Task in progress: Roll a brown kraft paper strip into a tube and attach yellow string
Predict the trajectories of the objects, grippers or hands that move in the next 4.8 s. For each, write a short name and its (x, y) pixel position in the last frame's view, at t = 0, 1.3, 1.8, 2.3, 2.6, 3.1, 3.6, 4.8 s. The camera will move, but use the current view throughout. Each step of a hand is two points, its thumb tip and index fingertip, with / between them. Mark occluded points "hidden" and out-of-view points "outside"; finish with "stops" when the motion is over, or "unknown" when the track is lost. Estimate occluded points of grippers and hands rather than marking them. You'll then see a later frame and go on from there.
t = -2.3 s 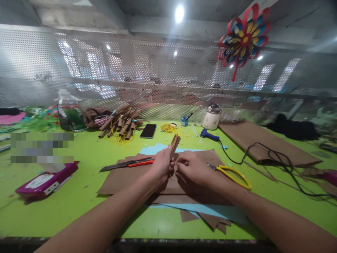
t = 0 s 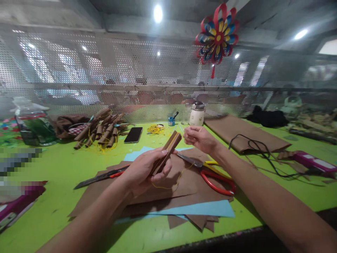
folded brown kraft paper strip: (167, 152) (156, 146) (154, 147) (152, 143) (158, 147) (162, 150) (163, 150) (168, 151)
yellow string: (173, 184) (155, 160) (151, 188) (153, 190) (153, 193) (153, 195) (154, 196) (152, 199)
blue hot glue gun: (194, 133) (194, 133) (194, 133) (194, 133) (194, 133) (192, 132) (207, 114) (198, 140)
left hand: (169, 152)/(175, 159) (159, 147)/(163, 144) (156, 147)/(160, 145) (157, 149)/(157, 145) (163, 153)/(162, 152) (166, 155)/(165, 157) (167, 156)/(166, 155) (172, 159)/(171, 159)
right hand: (185, 132)/(189, 137) (162, 180)/(160, 179) (161, 208)/(163, 206) (210, 172)/(206, 167) (215, 170)/(204, 162) (194, 136)/(194, 133) (209, 119)/(211, 116) (199, 144)/(196, 153)

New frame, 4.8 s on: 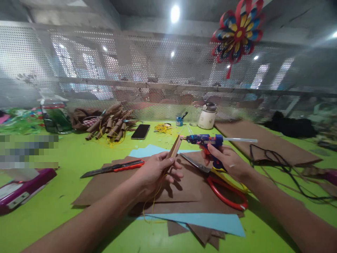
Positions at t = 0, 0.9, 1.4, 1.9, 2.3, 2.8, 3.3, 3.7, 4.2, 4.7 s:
blue hot glue gun: (207, 142) (209, 142) (209, 142) (213, 138) (212, 139) (209, 146) (211, 142) (206, 150) (208, 148) (212, 143)
right hand: (208, 147)/(204, 156) (209, 146)/(207, 157) (209, 147)/(205, 155) (214, 143)/(208, 149) (214, 144)/(207, 150) (209, 151)/(202, 156) (211, 147)/(203, 152) (207, 156)/(202, 163) (208, 154)/(203, 161) (212, 149)/(206, 156)

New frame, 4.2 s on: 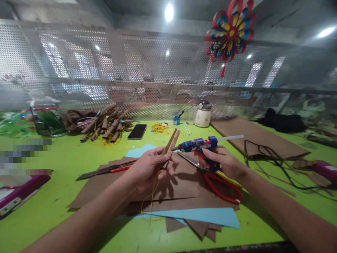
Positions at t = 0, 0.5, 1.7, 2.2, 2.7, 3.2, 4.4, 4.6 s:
blue hot glue gun: (202, 145) (206, 140) (204, 143) (211, 134) (209, 136) (210, 137) (206, 143) (205, 146)
left hand: (173, 157)/(175, 156) (174, 157)/(176, 158) (174, 155)/(175, 153) (175, 156)/(176, 156) (176, 157)/(176, 155) (175, 156)/(175, 155) (171, 156)/(172, 152) (169, 154)/(169, 150)
right hand: (204, 151)/(199, 158) (207, 146)/(202, 153) (206, 148)/(199, 153) (211, 140)/(204, 145) (208, 141)/(203, 149) (207, 142)/(201, 149) (201, 148)/(204, 148) (205, 153)/(206, 150)

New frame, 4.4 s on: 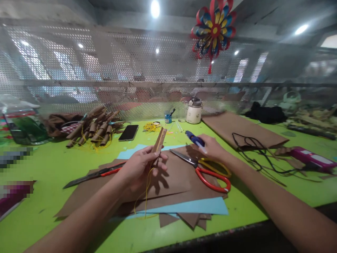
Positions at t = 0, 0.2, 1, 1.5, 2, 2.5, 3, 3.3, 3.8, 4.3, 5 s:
folded brown kraft paper strip: (158, 143) (155, 144) (157, 146) (161, 148) (170, 151) (179, 167) (173, 172) (172, 173) (175, 162) (173, 159) (175, 164)
yellow string: (145, 193) (145, 194) (145, 196) (145, 197) (141, 206) (142, 217) (142, 218) (142, 217) (144, 212) (144, 214) (146, 211)
blue hot glue gun: (195, 140) (195, 142) (203, 139) (204, 142) stops
left hand: (162, 155)/(163, 151) (159, 154)/(160, 150) (161, 154)/(161, 153) (164, 157)/(164, 155) (169, 164)/(175, 160) (171, 177)/(184, 173) (168, 176)/(184, 174) (167, 172)/(181, 176) (168, 172)/(182, 160) (169, 166)/(185, 154) (173, 165)/(184, 162)
right hand: (192, 145)/(195, 145) (196, 149)/(198, 146) (210, 142)/(205, 138) (181, 141)/(180, 143) (184, 149)/(179, 136) (190, 171)/(184, 160) (188, 168)/(182, 162) (188, 168)/(182, 162) (185, 160)/(178, 152) (179, 151)/(183, 155) (180, 155)/(181, 154)

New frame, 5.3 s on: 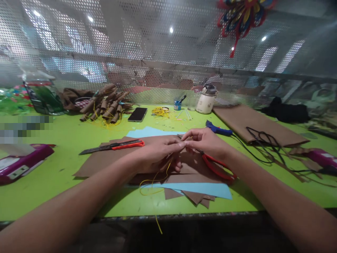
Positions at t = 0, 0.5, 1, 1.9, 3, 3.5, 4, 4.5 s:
folded brown kraft paper strip: (176, 150) (180, 145) (181, 146) (183, 144) (164, 122) (160, 122) (162, 123) (177, 132)
yellow string: (152, 186) (152, 186) (153, 186) (154, 183) (164, 165) (167, 168) (163, 157) (169, 177)
left hand: (186, 145)/(192, 149) (186, 149)/(190, 153) (183, 151)/(192, 150) (183, 150)/(190, 149) (168, 129)/(167, 128) (166, 126)/(165, 127) (166, 129)/(168, 130) (181, 139)/(181, 141)
right hand: (182, 144)/(182, 144) (184, 141)/(180, 143) (186, 139)/(181, 138) (182, 143)/(178, 130) (170, 155)/(166, 155) (167, 162)/(169, 168) (166, 182)/(168, 183) (183, 131)/(182, 135)

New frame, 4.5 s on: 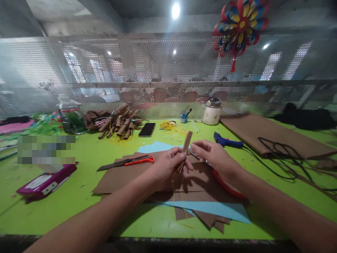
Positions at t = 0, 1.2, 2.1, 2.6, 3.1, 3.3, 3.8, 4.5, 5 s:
folded brown kraft paper strip: (185, 148) (193, 159) (180, 146) (179, 146) (175, 142) (176, 145) (178, 147) stops
yellow string: (180, 193) (181, 197) (180, 184) (180, 184) (179, 182) (180, 185) stops
blue hot glue gun: (224, 141) (224, 141) (221, 139) (227, 130) (212, 142) (210, 143) (209, 142) (211, 146) (211, 141)
left hand: (190, 154)/(190, 156) (192, 160)/(199, 165) (181, 149)/(185, 154) (180, 146)/(184, 154) (176, 144)/(179, 149) (179, 147)/(180, 151) (182, 148)/(181, 154) stops
right hand: (191, 146)/(190, 149) (189, 154)/(193, 160) (230, 145)/(226, 141) (229, 137)/(228, 130) (220, 151)/(213, 159) (216, 150)/(211, 160) (214, 149)/(215, 162) (218, 153)/(221, 167) (216, 148)/(219, 162)

